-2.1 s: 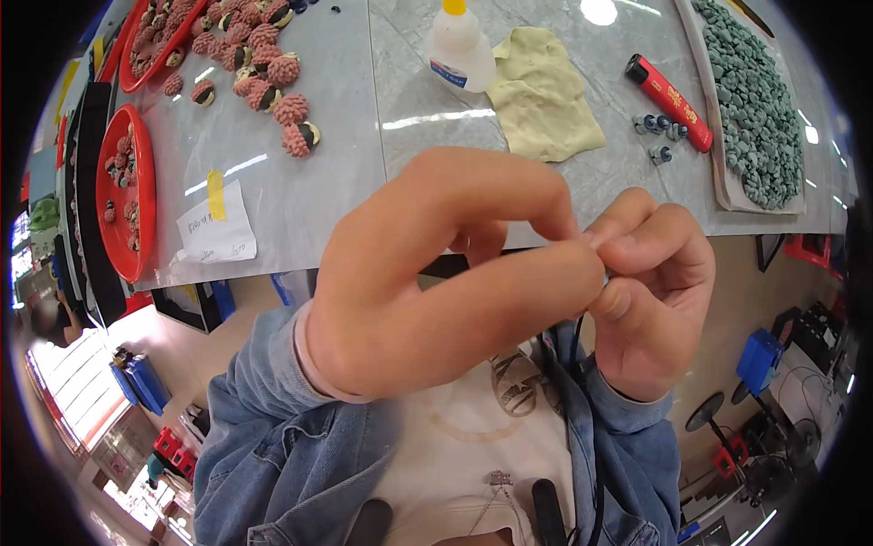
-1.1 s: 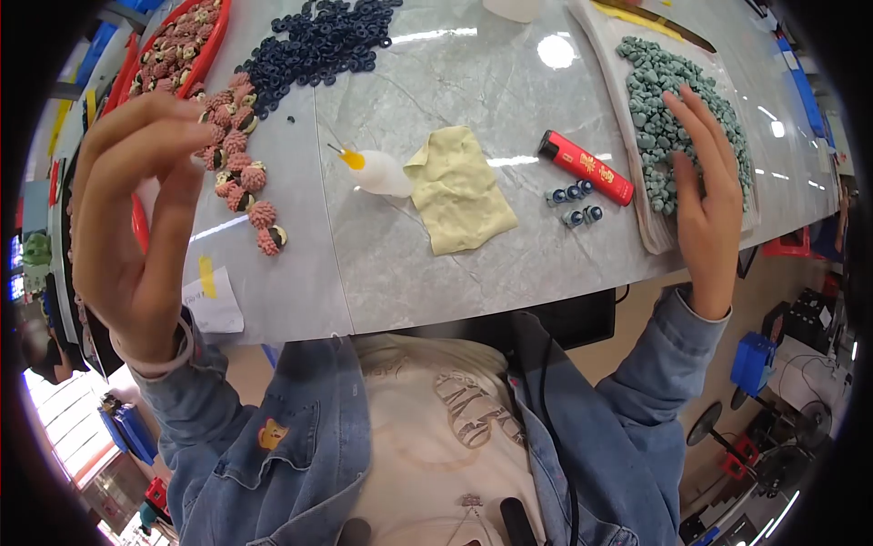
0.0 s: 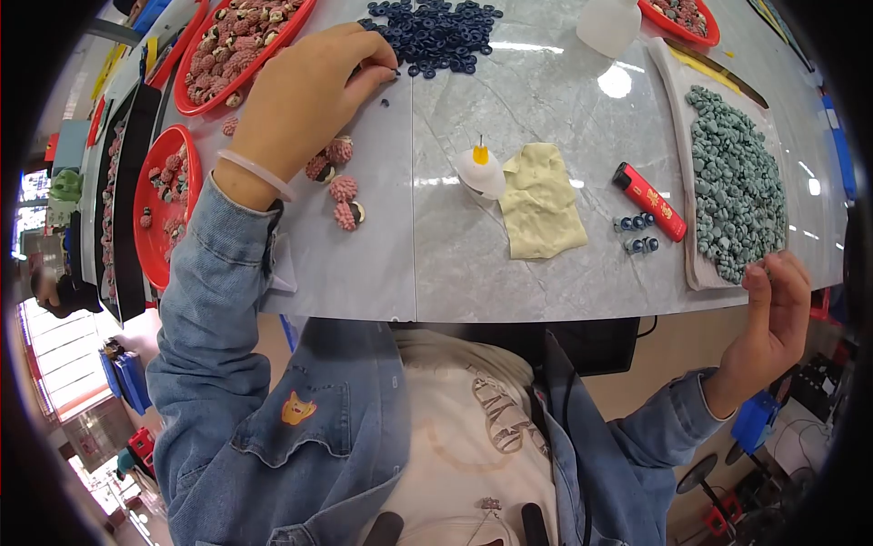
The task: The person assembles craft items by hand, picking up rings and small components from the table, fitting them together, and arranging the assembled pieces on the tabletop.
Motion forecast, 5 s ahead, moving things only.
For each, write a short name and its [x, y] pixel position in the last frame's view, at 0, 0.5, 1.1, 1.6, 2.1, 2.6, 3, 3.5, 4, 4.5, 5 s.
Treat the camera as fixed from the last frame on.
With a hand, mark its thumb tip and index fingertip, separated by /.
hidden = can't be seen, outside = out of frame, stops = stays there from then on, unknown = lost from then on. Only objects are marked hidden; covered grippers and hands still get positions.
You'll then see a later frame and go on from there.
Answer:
small green craft piece: hidden [756, 293] [572, 360] [559, 331] [559, 328] [557, 326] [560, 326] [553, 326] [643, 267] [635, 255] [635, 255]
dark blue ring: [396, 72] [456, 164] [546, 334] [548, 325] [550, 324] [552, 332] [554, 330] [555, 324] [649, 267] [640, 252] [640, 252]
left hand: [385, 70]/[382, 65] [376, 76]/[371, 70] [513, 354]/[514, 330] [514, 337]/[519, 318] [522, 332]/[524, 299] [529, 339]/[523, 302] [521, 337]/[528, 312] [521, 328]/[529, 304] [377, 228]/[368, 182] [295, 186]/[313, 152] [349, 75]/[357, 64]
right hand: [758, 268]/[773, 254] [749, 297]/[764, 282] [558, 375]/[587, 357] [552, 339]/[568, 341] [540, 348]/[577, 326] [529, 344]/[568, 329] [534, 349]/[567, 324] [554, 352]/[573, 302] [649, 280]/[656, 261] [723, 238]/[728, 217] [738, 230]/[742, 210]

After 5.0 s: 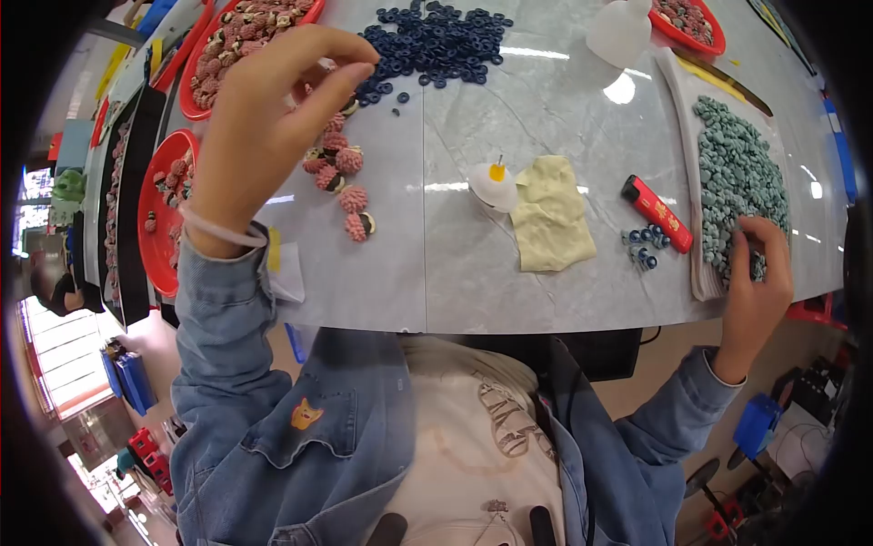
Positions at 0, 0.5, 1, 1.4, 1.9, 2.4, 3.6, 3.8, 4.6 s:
small green craft piece: hidden hidden [658, 338] [608, 358] [588, 356] [581, 363] [566, 362] [576, 358] [661, 288]
dark blue ring: [402, 98] [469, 210] [551, 372] [586, 344] [580, 345] [579, 358] [571, 364] [579, 361] [669, 285]
left hand: [353, 74]/[361, 63] [394, 93]/[393, 86] [524, 380]/[534, 359] [553, 361]/[562, 340] [550, 363]/[555, 341] [544, 377]/[548, 340] [536, 374]/[534, 339] [549, 378]/[546, 339] [480, 295]/[498, 278]
right hand: [748, 237]/[752, 217] [755, 258]/[762, 236] [665, 355]/[672, 317] [607, 382]/[633, 351] [577, 366]/[599, 366] [573, 364]/[584, 383] [554, 362]/[569, 382] [562, 364]/[584, 371] [667, 296]/[678, 273]

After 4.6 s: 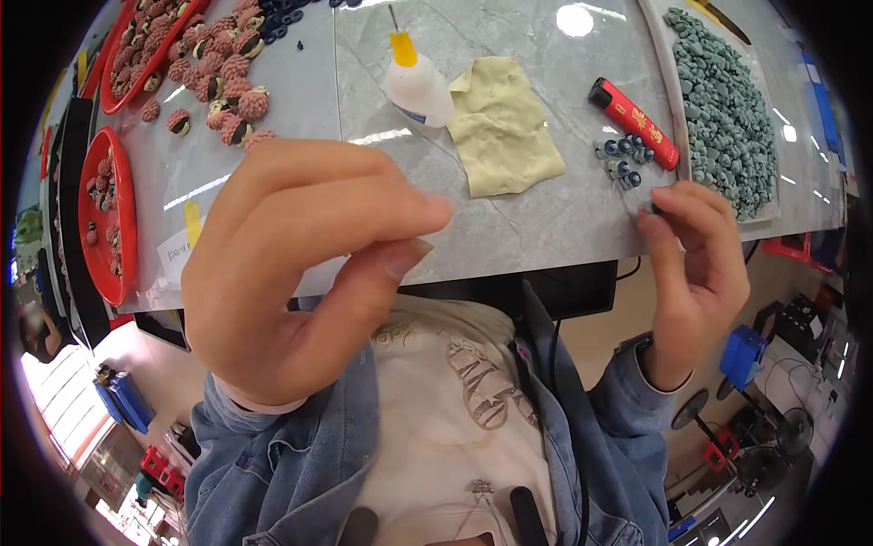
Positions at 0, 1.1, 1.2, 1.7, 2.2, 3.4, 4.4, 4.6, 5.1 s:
small green craft piece: hidden hidden hidden [766, 201] [603, 302] [564, 272] hidden hidden hidden
dark blue ring: hidden hidden [282, 14] [369, 97] [530, 291] [556, 270] hidden hidden hidden
left hand: [397, 234]/[409, 202] [250, 12]/[254, 1] [269, 13]/[267, 5] [196, 51]/[197, 41] [491, 312]/[492, 282] [521, 297]/[508, 249] [122, 175]/[117, 130] [97, 110]/[105, 62] [245, 5]/outside
right hand: [658, 220]/[671, 190] [714, 134]/[718, 125] [715, 136]/[718, 124] [766, 208]/[777, 192] [613, 341]/[601, 279] [544, 283]/[573, 293] [718, 190]/[733, 166] [745, 165]/[747, 139] [758, 168]/[763, 149]

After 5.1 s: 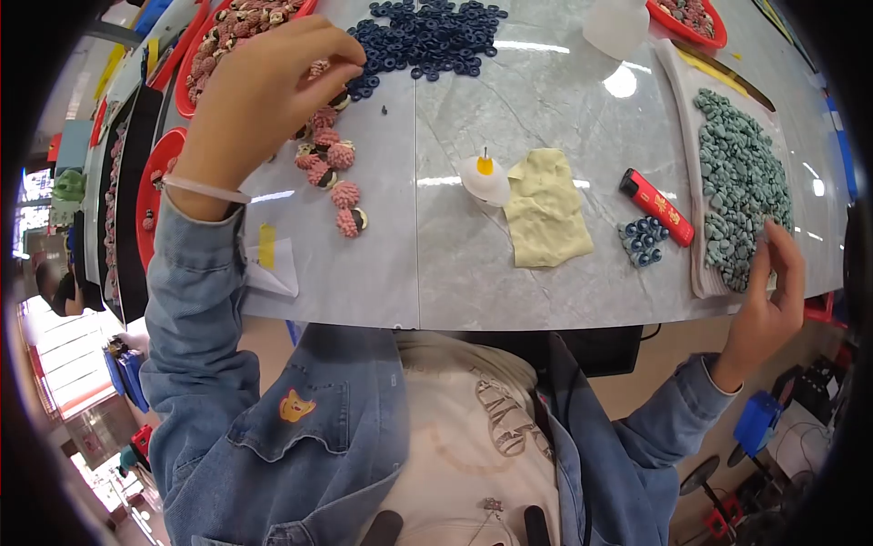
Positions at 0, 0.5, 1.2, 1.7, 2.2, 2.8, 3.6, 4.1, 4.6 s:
small green craft piece: hidden hidden [762, 305] [561, 387] [566, 372] [565, 356] [552, 353] [549, 376] [558, 353]
dark blue ring: hidden [379, 78] [375, 95] hidden hidden [556, 351] [543, 354] [544, 374] [549, 351]
left hand: [345, 67]/[352, 54] [371, 77]/[368, 67] [354, 110]/[351, 99] [523, 359]/[539, 356] [534, 380]/[550, 365] [533, 367]/[533, 331] [521, 378]/[525, 332] [520, 389]/[531, 348] [524, 372]/[524, 327]
right hand: [763, 244]/[768, 226] [768, 277]/[778, 258] [762, 312]/[772, 291] [568, 403]/[585, 362] [581, 383]/[582, 354] [571, 370]/[584, 345] [565, 356]/[572, 333] [560, 373]/[576, 346] [546, 372]/[577, 356]

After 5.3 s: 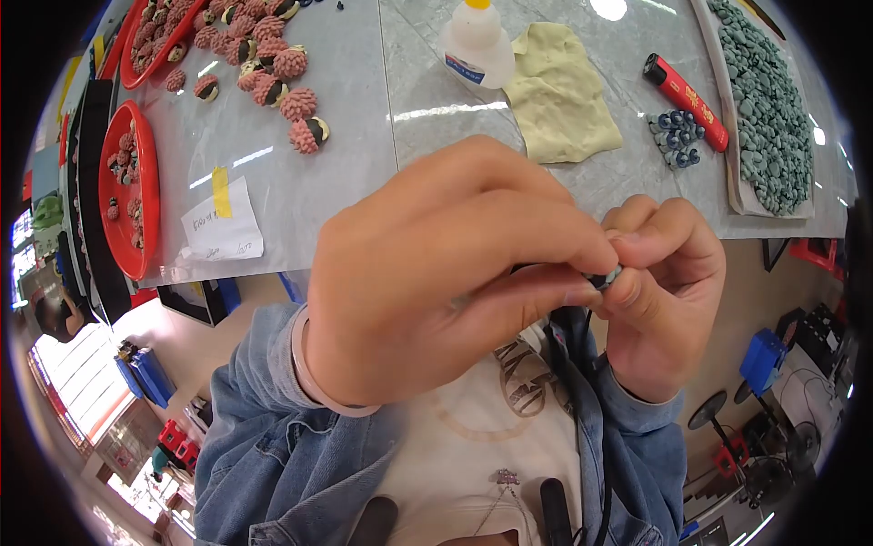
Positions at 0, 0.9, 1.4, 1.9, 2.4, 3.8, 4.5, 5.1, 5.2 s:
small green craft piece: [608, 277] [724, 200] hidden hidden hidden hidden hidden hidden hidden
dark blue ring: [599, 280] [731, 199] hidden hidden hidden hidden hidden hidden hidden
small green craft piece: hidden hidden hidden hidden hidden [657, 296] [656, 257] [666, 250] [647, 263]
dark blue ring: hidden hidden hidden hidden outside [653, 314] [634, 263] [625, 266] [623, 266]
left hand: [569, 300]/[576, 250] [520, 237]/[554, 221] [478, 256]/[531, 243] outside outside [610, 335]/[590, 284] [588, 274]/[583, 229] [584, 256]/[624, 237] [591, 268]/[622, 235]
right hand: [618, 287]/[629, 250] [714, 222]/[733, 181] [753, 177]/[762, 158] [772, 161]/[771, 136] [782, 156]/[786, 133] [640, 345]/[689, 271] [635, 295]/[690, 250] [638, 291]/[683, 252] [638, 294]/[673, 253]

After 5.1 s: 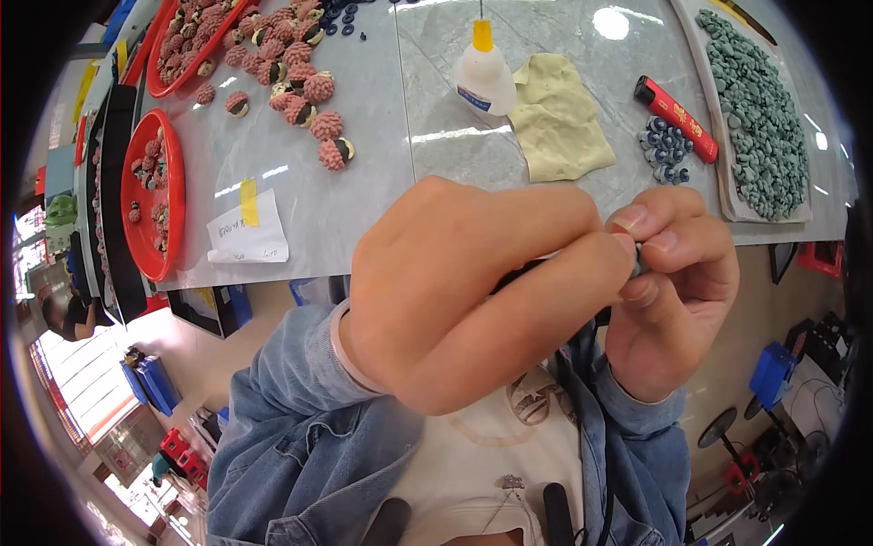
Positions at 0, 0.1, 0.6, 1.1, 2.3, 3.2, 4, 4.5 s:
small green craft piece: [637, 259] [622, 271] [605, 273] [610, 260] hidden hidden hidden hidden
small green craft piece: hidden hidden hidden hidden hidden hidden [690, 314] [661, 304]
dark blue ring: hidden hidden hidden hidden hidden hidden [630, 332] [649, 308]
left hand: [572, 268]/[598, 249] [578, 278]/[596, 249] [572, 302]/[579, 252] [570, 274]/[588, 231] [269, 86]/[262, 39] [352, 27]/[346, 27] [597, 339]/[592, 311] [608, 310]/[615, 280]
right hand: [615, 293]/[652, 260] [615, 296]/[644, 262] [596, 294]/[632, 276] [601, 283]/[633, 252] [765, 141]/[758, 110] [791, 201]/[795, 181] [702, 351]/[709, 295] [656, 323]/[684, 313]

